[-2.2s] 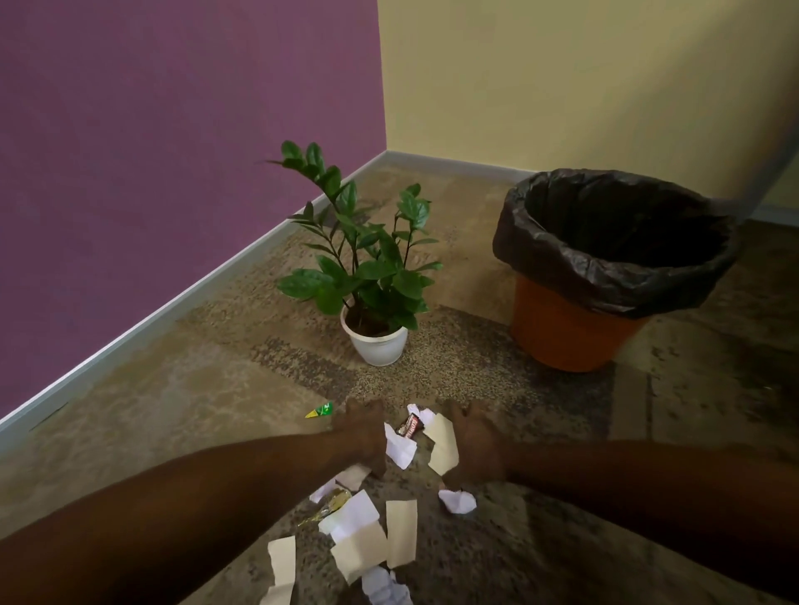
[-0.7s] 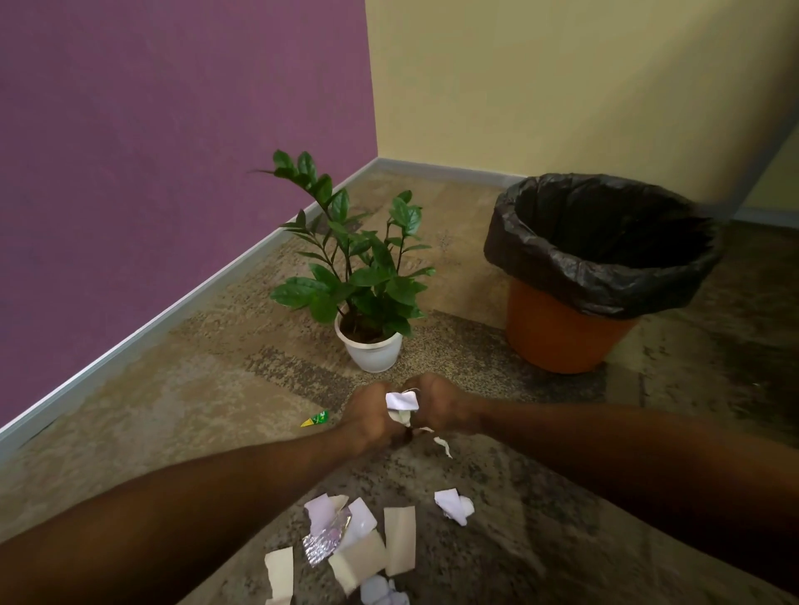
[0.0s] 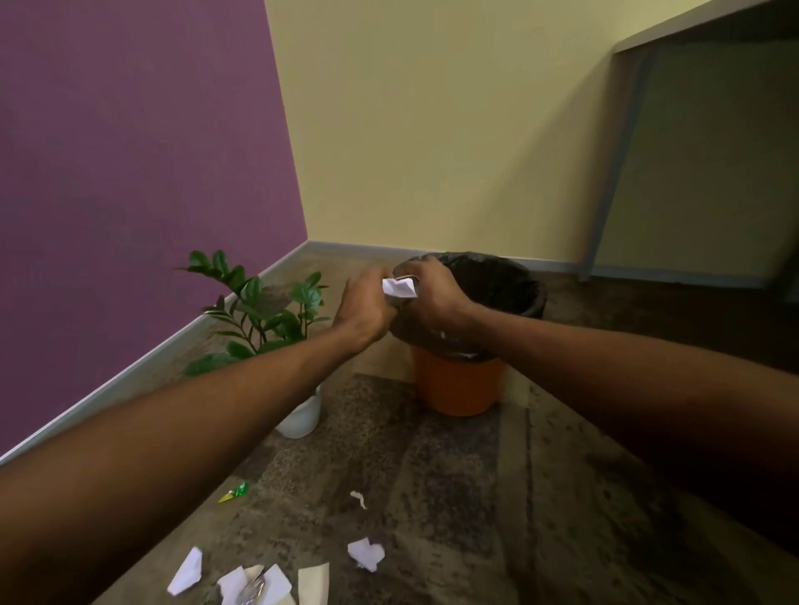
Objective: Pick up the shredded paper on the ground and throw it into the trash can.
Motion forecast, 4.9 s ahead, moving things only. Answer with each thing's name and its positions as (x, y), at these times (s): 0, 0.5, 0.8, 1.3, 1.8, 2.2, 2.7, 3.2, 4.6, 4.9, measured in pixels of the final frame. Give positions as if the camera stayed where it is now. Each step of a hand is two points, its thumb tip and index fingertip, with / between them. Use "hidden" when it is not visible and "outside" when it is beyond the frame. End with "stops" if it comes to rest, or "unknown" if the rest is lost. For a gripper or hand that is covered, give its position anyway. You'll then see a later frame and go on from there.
handful of white and beige paper scraps: (399, 287) (462, 272) (473, 280) hidden hidden hidden hidden hidden hidden hidden
bunch of paper scraps and foil: (267, 588) (267, 588) (267, 588) (267, 588) (267, 588) (267, 588) outside (271, 563) (443, 271) (446, 294)
left hand: (399, 302)/(395, 291) (445, 289)/(455, 269) (458, 289)/(456, 267) (429, 297)/(432, 295) (337, 415)/(342, 408) outside/(244, 529) outside/(266, 546) (270, 577)/(273, 554) (381, 377)/(377, 390) (421, 301)/(421, 306)
right hand: (400, 308)/(401, 298) (458, 286)/(463, 261) (466, 294)/(477, 250) (437, 298)/(438, 293) (347, 419)/(348, 409) outside/(308, 522) outside/(293, 555) (285, 587)/(279, 550) (448, 288)/(456, 265) (465, 298)/(474, 267)

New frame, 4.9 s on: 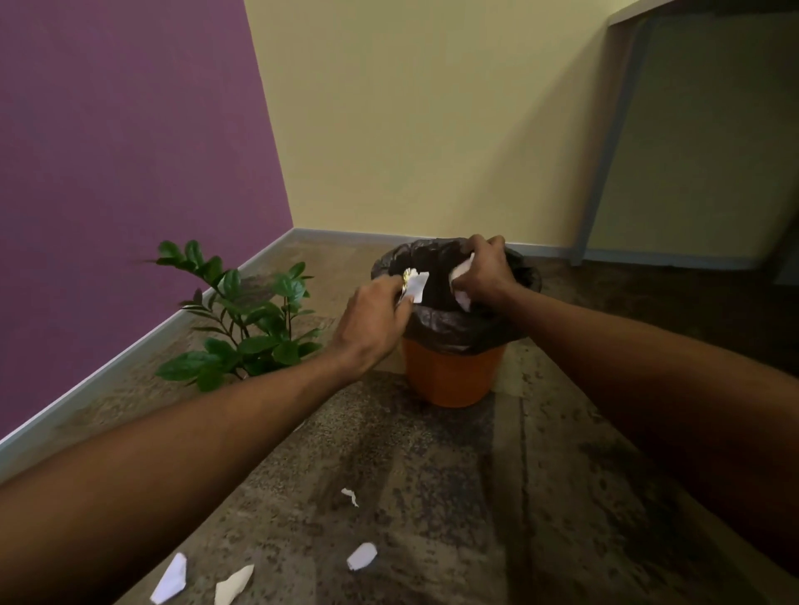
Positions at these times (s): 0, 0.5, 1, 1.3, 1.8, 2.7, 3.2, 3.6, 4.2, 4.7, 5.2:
bunch of paper scraps and foil: (437, 283) (458, 259) (470, 277) hidden hidden hidden hidden hidden hidden hidden hidden
long beige paper strip: outside outside outside outside outside (175, 589) (183, 544) (191, 573) (214, 482) (233, 473) (323, 415)
angular white paper scrap: (170, 579) (170, 579) (170, 579) (170, 579) (170, 579) (170, 579) (170, 579) (175, 599) (202, 521) (217, 510) (314, 453)
small crumpled white paper scrap: (362, 556) (362, 556) (362, 556) (362, 556) (362, 556) (351, 551) (341, 506) (256, 469) (240, 475) (270, 453) (349, 365)
left hand: (410, 291)/(411, 296) (447, 259)/(441, 261) (445, 282)/(451, 266) (429, 278)/(433, 280) (349, 425)/(351, 419) outside (181, 557)/(191, 527) (181, 575)/(199, 561) (207, 509)/(214, 501) (221, 494)/(224, 493) (321, 426)/(319, 424)
right hand: (458, 287)/(466, 253) (485, 279)/(473, 272) (483, 282)/(480, 278) (451, 293)/(453, 287) (364, 446)/(363, 436) (341, 556)/(346, 547) (346, 508)/(339, 515) (252, 472)/(258, 466) (244, 471)/(237, 469) (270, 453)/(272, 454) (330, 414)/(322, 400)

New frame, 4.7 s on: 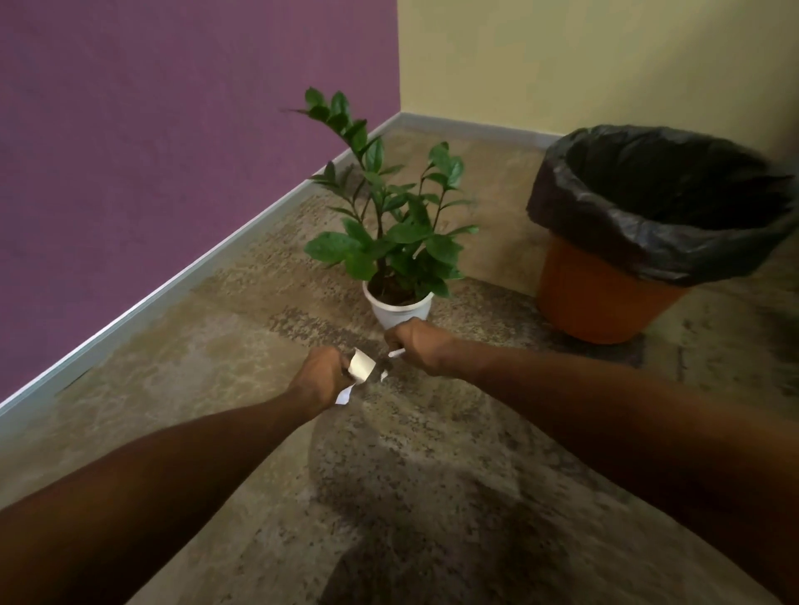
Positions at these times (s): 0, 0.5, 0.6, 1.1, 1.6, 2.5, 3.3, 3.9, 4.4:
long beige paper strip: (361, 365) (485, 329) (523, 294) (696, 111) (700, 131) hidden hidden hidden hidden
angular white paper scrap: (345, 395) (458, 365) (497, 332) (664, 170) (664, 184) hidden hidden hidden hidden
small crumpled white paper scrap: (397, 353) (509, 275) (545, 250) (739, 115) hidden hidden hidden hidden hidden
left hand: (348, 382)/(350, 382) (468, 338)/(463, 335) (501, 306)/(496, 301) (675, 138)/(665, 132) (666, 158)/(657, 149) (642, 155)/(654, 151) (400, 354)/(403, 350) (333, 382)/(333, 346) (383, 362)/(385, 318)
right hand: (397, 354)/(399, 355) (486, 328)/(474, 310) (512, 301)/(504, 284) (744, 123)/(725, 131) (742, 183)/(738, 170) (692, 191)/(695, 198) (445, 340)/(444, 335) (389, 383)/(384, 385) (460, 299)/(444, 289)

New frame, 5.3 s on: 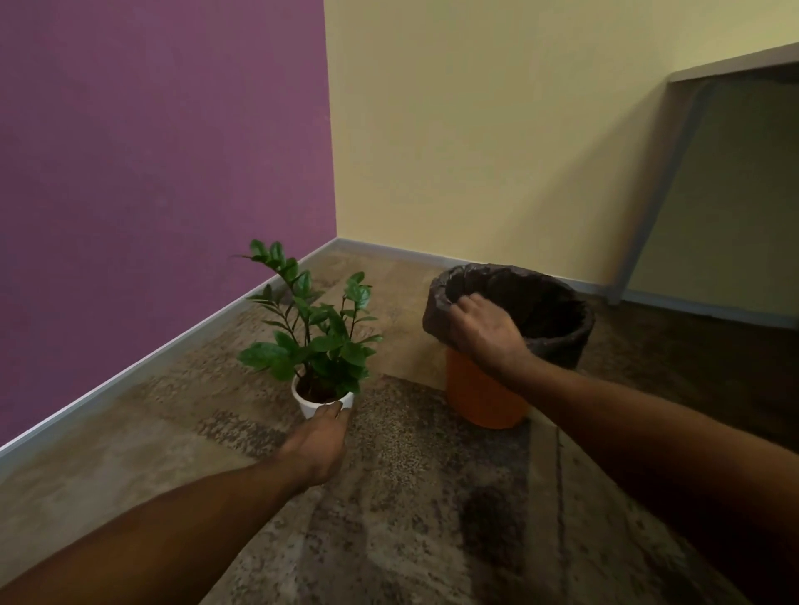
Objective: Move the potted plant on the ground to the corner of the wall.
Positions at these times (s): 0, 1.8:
left hand: (335, 436)/(344, 406) (297, 387)/(316, 366)
right hand: (453, 336)/(448, 321) (341, 385)/(329, 369)

